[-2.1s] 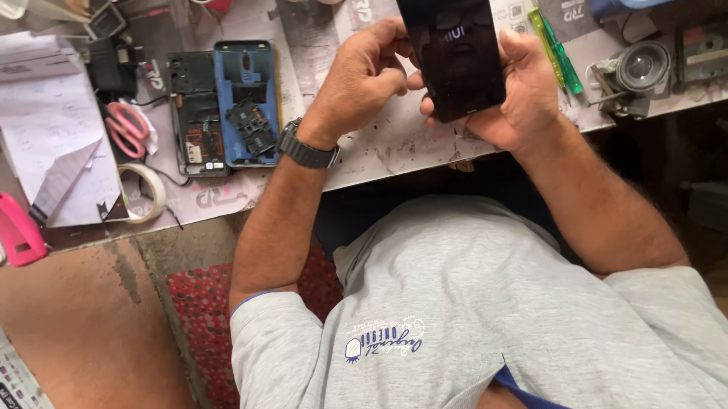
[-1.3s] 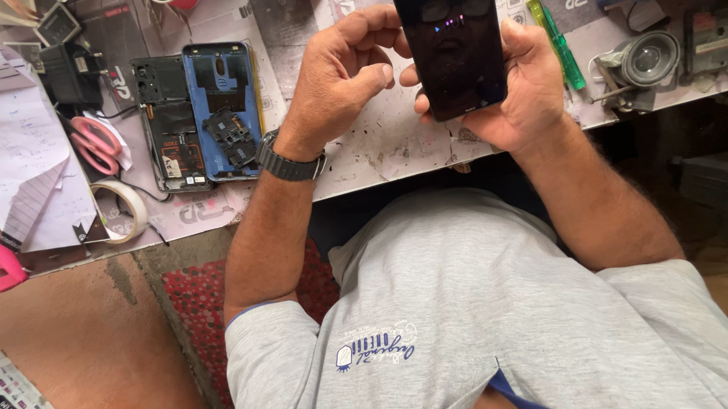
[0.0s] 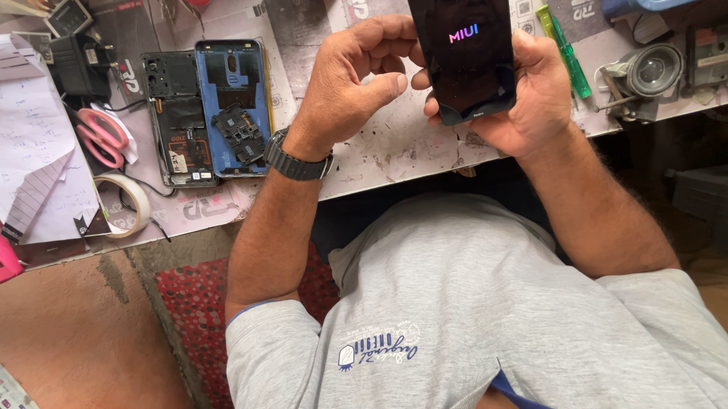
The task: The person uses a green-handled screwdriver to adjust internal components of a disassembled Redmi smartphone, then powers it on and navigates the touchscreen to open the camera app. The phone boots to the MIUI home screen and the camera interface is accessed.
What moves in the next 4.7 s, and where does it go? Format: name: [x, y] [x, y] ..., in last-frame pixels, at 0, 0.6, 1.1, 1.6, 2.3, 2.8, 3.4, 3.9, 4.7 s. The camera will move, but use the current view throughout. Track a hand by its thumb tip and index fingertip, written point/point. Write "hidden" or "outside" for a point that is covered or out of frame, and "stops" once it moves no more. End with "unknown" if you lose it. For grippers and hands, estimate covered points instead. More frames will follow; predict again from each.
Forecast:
black Redmi smartphone: [465, 42] [465, 43] [464, 40] [459, 27] [462, 11] [457, 25] [476, 32] [457, 42] [440, 46]
left hand: [395, 79]/[422, 31] [395, 80]/[422, 30] [396, 78]/[422, 29] [408, 55]/[423, 14] [419, 41]/[425, 4] [414, 45]/[423, 13] [417, 79]/[435, 36] [425, 76]/[438, 22] [419, 46]/[441, 29]
right hand: [518, 31]/[452, 45] [519, 29]/[445, 39] [511, 27]/[443, 43] [512, 16]/[438, 28] [517, 14]/[442, 20] [511, 17]/[440, 32] [527, 22]/[462, 44] [542, 43]/[443, 47] [478, 58]/[445, 30]

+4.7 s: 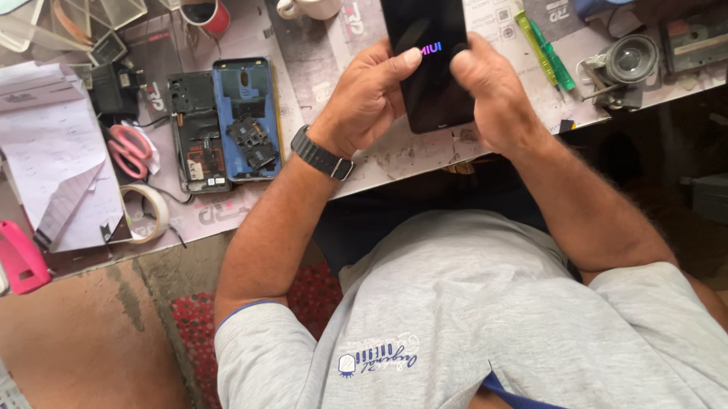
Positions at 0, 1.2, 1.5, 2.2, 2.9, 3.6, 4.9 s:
black Redmi smartphone: [430, 53] [424, 57] [423, 54] [428, 57] [435, 49] [427, 42] [436, 39]
left hand: [411, 55]/[431, 40] [394, 28]/[429, 35] [395, 30]/[426, 36] [392, 47]/[430, 33] [391, 35]/[425, 42] [376, 23]/[423, 17] [386, 36]/[444, 41]
right hand: [464, 58]/[434, 40] [445, 75]/[459, 61] [443, 76]/[448, 35] [479, 39]/[454, 45] [493, 37]/[460, 37] [444, 135]/[435, 6] [448, 130]/[438, 23]

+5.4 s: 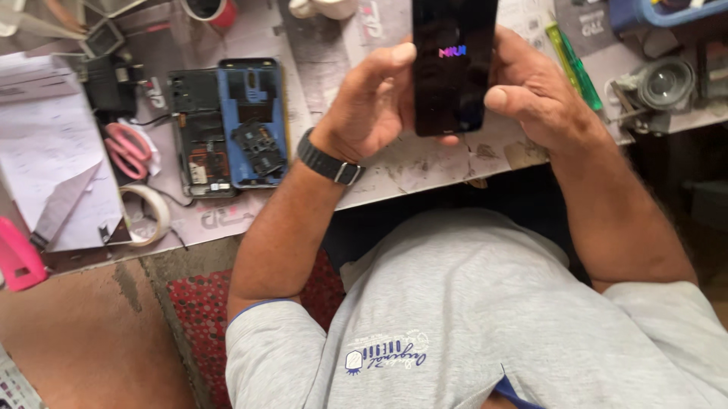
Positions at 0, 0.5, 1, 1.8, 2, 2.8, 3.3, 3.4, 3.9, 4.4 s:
black Redmi smartphone: [453, 55] [454, 57] [456, 48] [461, 49] [459, 54] [452, 57] [468, 54] [473, 40] [493, 44] [500, 50]
left hand: [401, 50]/[459, 42] [404, 63]/[463, 31] [408, 54]/[466, 42] [416, 61]/[467, 33] [412, 65]/[463, 35] [398, 47]/[460, 47] [442, 62]/[474, 58] [454, 62]/[475, 40] [477, 30]/[501, 1] [493, 18]/outside
right hand: [491, 101]/[460, 39] [477, 118]/[463, 39] [483, 105]/[464, 29] [486, 102]/[468, 38] [486, 106]/[469, 41] [498, 78]/[475, 46] [530, 91]/[529, 84] [474, 129]/[477, 108] [342, 223]/[322, 171] [351, 222]/[331, 167]

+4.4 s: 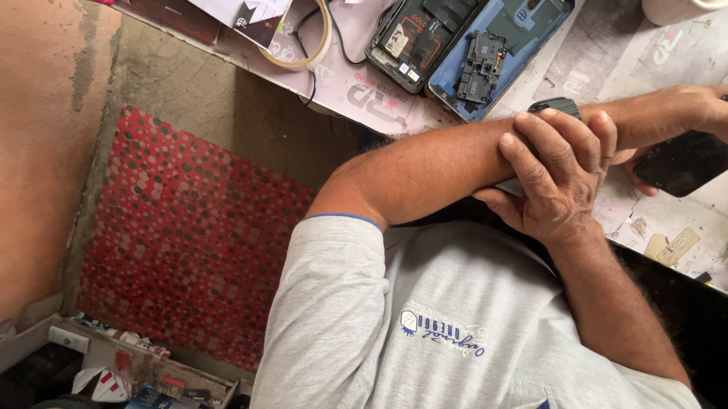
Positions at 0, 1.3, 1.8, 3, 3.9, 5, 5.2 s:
black Redmi smartphone: [694, 153] [690, 159] [714, 121] [702, 130] [699, 144] [706, 128] [704, 128]
left hand: outside [702, 135]/[704, 121] [712, 135]/[715, 117] [681, 145]/[710, 130] [707, 109]/[716, 122] [698, 109]/[699, 121] [698, 111]/[695, 122]
right hand: [472, 199]/[502, 138] [472, 198]/[501, 139] [517, 207]/[559, 169] [698, 173]/[711, 113] [641, 195]/[699, 124] [680, 197]/[710, 114] [678, 197]/[702, 116]

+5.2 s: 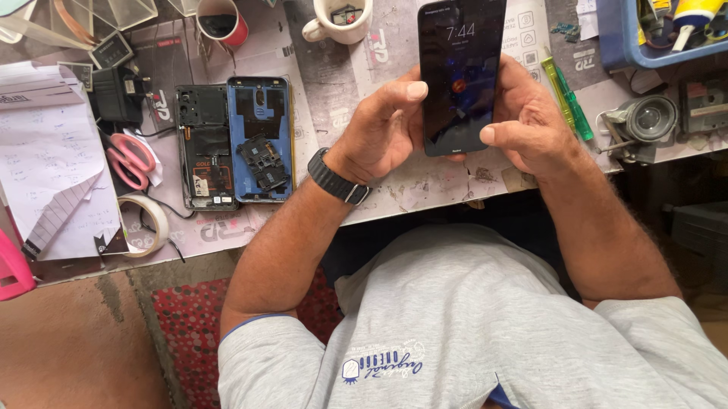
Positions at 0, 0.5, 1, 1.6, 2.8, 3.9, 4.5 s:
black Redmi smartphone: [460, 76] [460, 76] [460, 83] [461, 87] [444, 73] stops
left hand: [415, 89]/[463, 67] [416, 91]/[462, 67] [415, 93]/[462, 59] [419, 96]/[464, 63] [392, 79]/[439, 49] [402, 82]/[446, 51] [405, 88]/[448, 38]
right hand: [488, 136]/[463, 60] [471, 146]/[465, 56] [463, 154]/[472, 57] [482, 99]/[463, 69] [437, 171]/[454, 115] [431, 162]/[446, 96] [426, 164]/[441, 81]

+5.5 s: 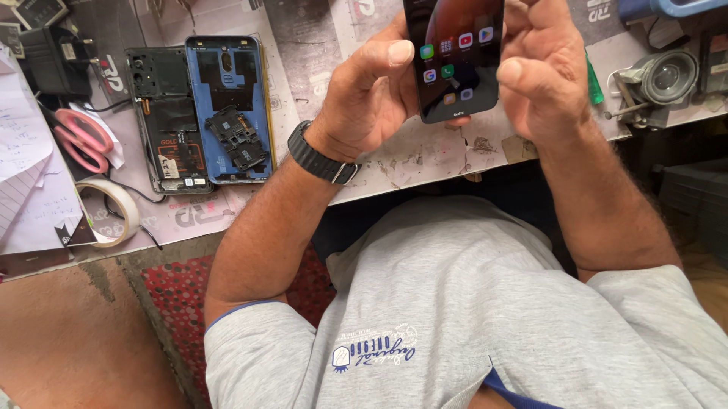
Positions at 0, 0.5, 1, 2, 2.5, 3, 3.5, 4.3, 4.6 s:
black Redmi smartphone: [456, 41] [465, 54] stops
left hand: [399, 52]/[459, 5] [418, 69]/[470, 21] [417, 63]/[468, 29] [407, 62]/[468, 17] [406, 63]/[465, 13] [410, 61]/[464, 22] [412, 60]/[464, 18] [410, 62]/[463, 19] [410, 62]/[461, 11]
right hand: [506, 70]/outside [477, 62]/[479, 10] [504, 33]/[476, 15] [486, 66]/[469, 41] [475, 57]/[464, 38] [489, 58]/[472, 36] [476, 60]/[467, 23] [506, 46]/[468, 42] [511, 44]/[472, 33]

